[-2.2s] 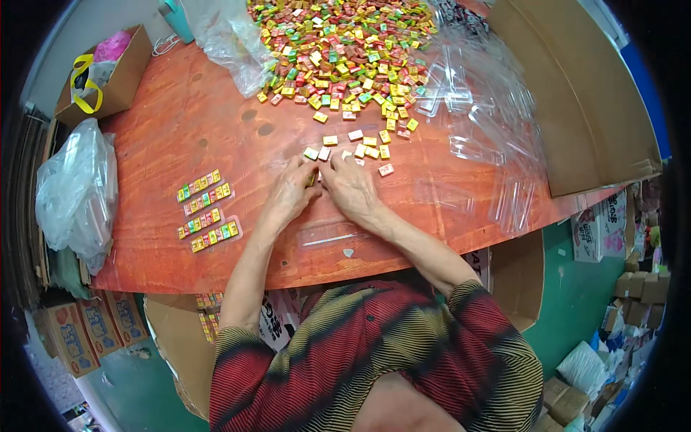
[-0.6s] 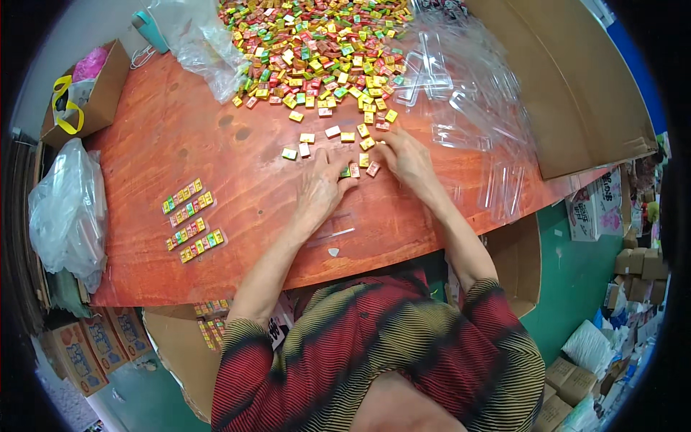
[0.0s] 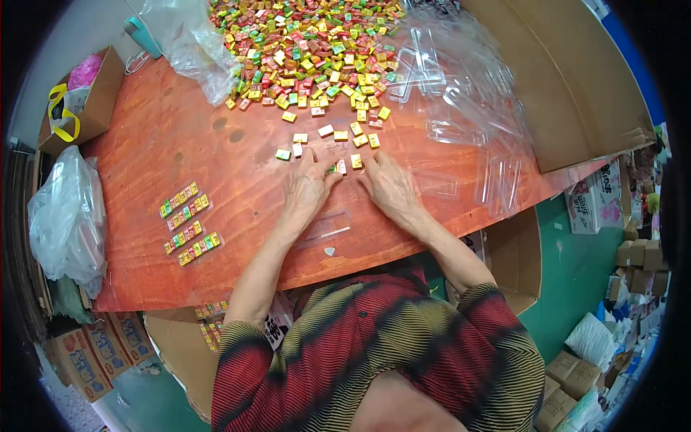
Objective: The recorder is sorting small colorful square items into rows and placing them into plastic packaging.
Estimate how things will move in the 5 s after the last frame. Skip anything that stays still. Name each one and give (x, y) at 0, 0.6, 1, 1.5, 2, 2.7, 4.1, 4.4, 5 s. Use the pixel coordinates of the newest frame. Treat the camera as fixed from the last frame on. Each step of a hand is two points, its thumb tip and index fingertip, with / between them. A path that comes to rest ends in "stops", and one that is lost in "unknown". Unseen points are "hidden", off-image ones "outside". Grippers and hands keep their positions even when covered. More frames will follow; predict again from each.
clear plastic tray: (322, 228) (322, 228) (322, 228) (322, 228) (321, 229) (254, 244) (248, 251) stops
clear plastic tray: (432, 185) (432, 185) (432, 185) (432, 185) (432, 185) (371, 201) (345, 202) stops
row of colorful square candies: (340, 166) (344, 164) (343, 166) (314, 229) (318, 231) (254, 245) (248, 251) stops
left hand: (340, 178)/(337, 161) (342, 178)/(343, 157) (339, 176)/(342, 156) (312, 243)/(302, 219) (328, 257)/(310, 217) (267, 245)/(255, 214) (306, 164)/(298, 151) (308, 166)/(299, 148) (313, 160)/(309, 147)
right hand: (364, 177)/(373, 163) (377, 162)/(376, 150) (362, 175)/(357, 158) (334, 239)/(330, 211) (329, 269)/(329, 217) (369, 217)/(365, 192) (323, 152)/(329, 145) (326, 153)/(327, 149) (301, 123)/(299, 120)

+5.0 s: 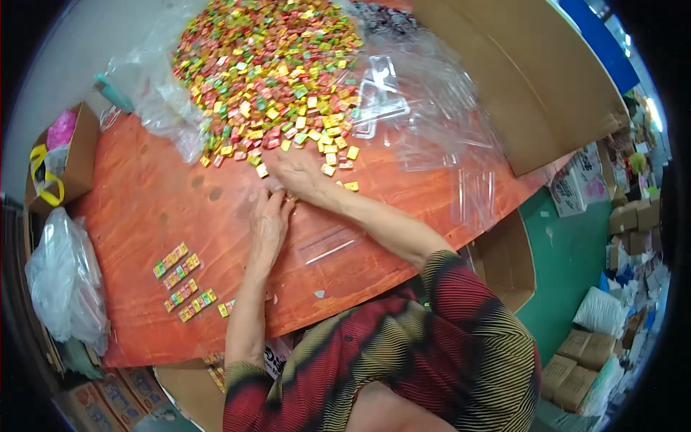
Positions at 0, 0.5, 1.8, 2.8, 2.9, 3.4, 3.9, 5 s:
clear plastic tray: (327, 245) (327, 245) (327, 245) (327, 245) (327, 245) (327, 245) (327, 245) (310, 294)
row of colorful square candies: (287, 198) (301, 190) (316, 187) (317, 186) (318, 188) (315, 192) (327, 220) (313, 290)
left hand: (294, 205)/(289, 193) (310, 204)/(299, 179) (315, 205)/(307, 179) (304, 206)/(301, 182) (305, 205)/(301, 181) (309, 208)/(306, 186) (322, 232)/(317, 215) (325, 306)/(300, 283)
right hand: (278, 170)/(276, 167) (314, 190)/(306, 173) (338, 197)/(335, 174) (346, 180)/(339, 170) (347, 187)/(347, 180) (335, 198)/(326, 180) (345, 223)/(338, 207) (339, 297)/(316, 281)

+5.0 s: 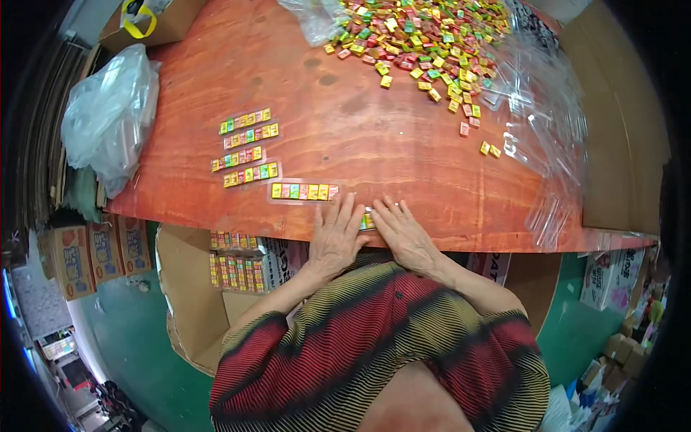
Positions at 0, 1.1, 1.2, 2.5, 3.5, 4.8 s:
clear plastic tray: (303, 192) (240, 197) (242, 194) (269, 183) (231, 152) (222, 159)
clear plastic tray: (367, 219) (250, 215) (253, 214) (236, 175) stops
row of colorful square candies: (303, 192) (240, 197) (242, 194) (269, 183) (231, 152) (222, 159)
row of colorful square candies: (367, 219) (233, 216) (239, 215) (236, 175) stops
candy-filled plastic tray: (236, 159) (236, 159) (236, 159) (251, 144) (231, 120) (231, 120)
left hand: (371, 240)/(361, 205) (262, 205)/(230, 186) (260, 200)/(230, 180) (252, 153)/(237, 140) (236, 158)/(217, 136) (409, 219)/(418, 202)
right hand: (388, 239)/(376, 211) (285, 212)/(267, 179) (290, 223)/(271, 191) unknown

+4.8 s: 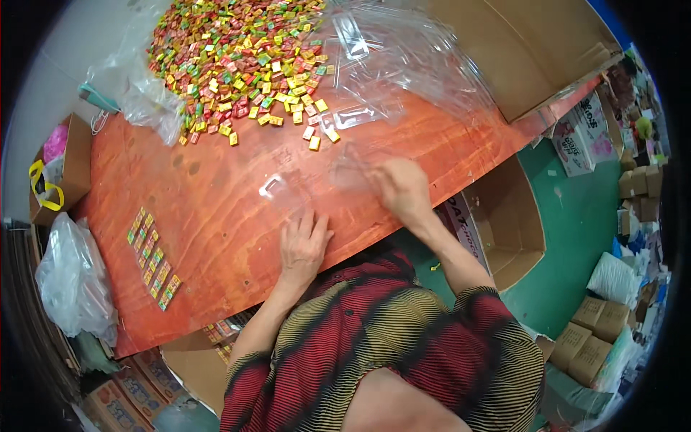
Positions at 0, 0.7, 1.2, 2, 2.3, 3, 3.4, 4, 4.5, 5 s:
clear plastic tray: (286, 200) (261, 224) (261, 224) (272, 240) (275, 233) (273, 244) (278, 241) (291, 234) stops
clear plastic tray: (354, 175) (290, 219) (290, 219) (290, 219) (290, 219) (301, 207) (304, 200) (315, 192) (324, 197) (324, 197)
clear plastic tray: hidden (386, 166) (367, 187) (340, 182) (340, 183) (340, 170) (346, 177) hidden hidden hidden
left hand: (330, 235)/(326, 217) (365, 192)/(365, 169) (357, 201)/(355, 189) (300, 241)/(274, 218) (304, 253)/(286, 223) (318, 234)/(297, 205) (313, 235)/(288, 205) (308, 239)/(283, 207) (243, 112)/(225, 97) (262, 176)/(253, 156)
right hand: (376, 176)/(378, 170) (403, 149)/(403, 139) (380, 192)/(374, 177) (384, 126)/(382, 120) (354, 197)/(349, 184) (380, 176)/(374, 161) (362, 190)/(347, 180) (344, 207)/(328, 192) (266, 97)/(260, 75) (279, 148)/(261, 143)

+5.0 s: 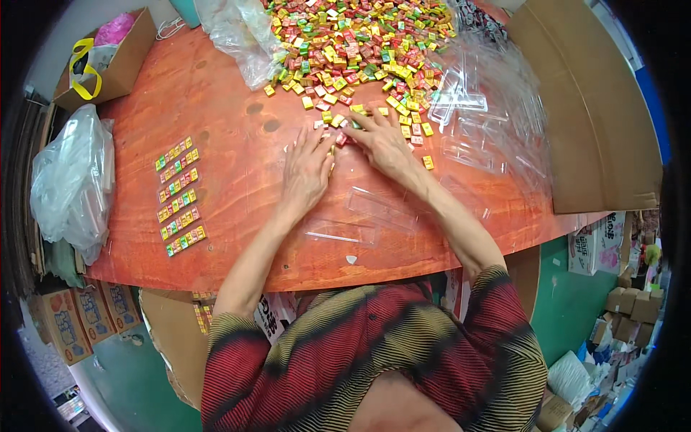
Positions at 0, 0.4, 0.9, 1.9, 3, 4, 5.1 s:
row of colorful square candies: hidden hidden hidden (335, 177) (322, 184) stops
clear plastic tray: (382, 210) (388, 212) (404, 215) stops
left hand: (334, 162)/(334, 139) (347, 233)/(340, 200) (304, 166)/(301, 148) (333, 184)/(333, 162) (313, 198)/(311, 176) (310, 196)/(304, 177) (310, 193)/(305, 167)
right hand: (361, 143)/(347, 130) (385, 215)/(370, 202) (327, 168)/(327, 161) (349, 157)/(348, 143) (346, 191)/(344, 173) (336, 155)/(334, 140) (331, 154)/(331, 148)

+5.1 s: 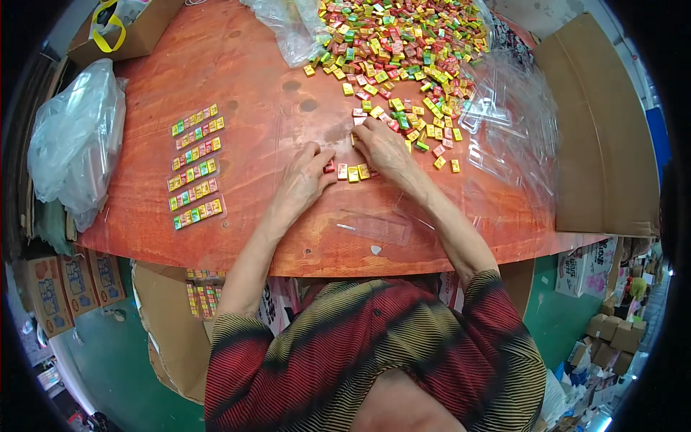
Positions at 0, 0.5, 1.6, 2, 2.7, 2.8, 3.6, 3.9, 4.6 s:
row of colorful square candies: (350, 172) (330, 170) (346, 173) (344, 172) (345, 171) (346, 171) (368, 222) (364, 224) (349, 217)
clear plastic tray: (373, 227) (373, 227) (373, 227) (373, 227) (373, 227) (373, 227) (373, 227) (369, 229) (357, 225)
left hand: (334, 181)/(333, 154) (317, 185)/(318, 161) (333, 194)/(331, 163) (328, 190)/(326, 160) (342, 186)/(342, 157) (343, 184)/(346, 159) (357, 235)/(358, 206) (353, 241)/(350, 210) (338, 231)/(321, 191)
right hand: (360, 145)/(361, 140) (335, 171)/(338, 161) (370, 183)/(367, 156) (362, 183)/(360, 159) (363, 186)/(359, 160) (360, 184)/(356, 162) (394, 242)/(391, 218) (385, 250)/(388, 225) (354, 247)/(356, 209)

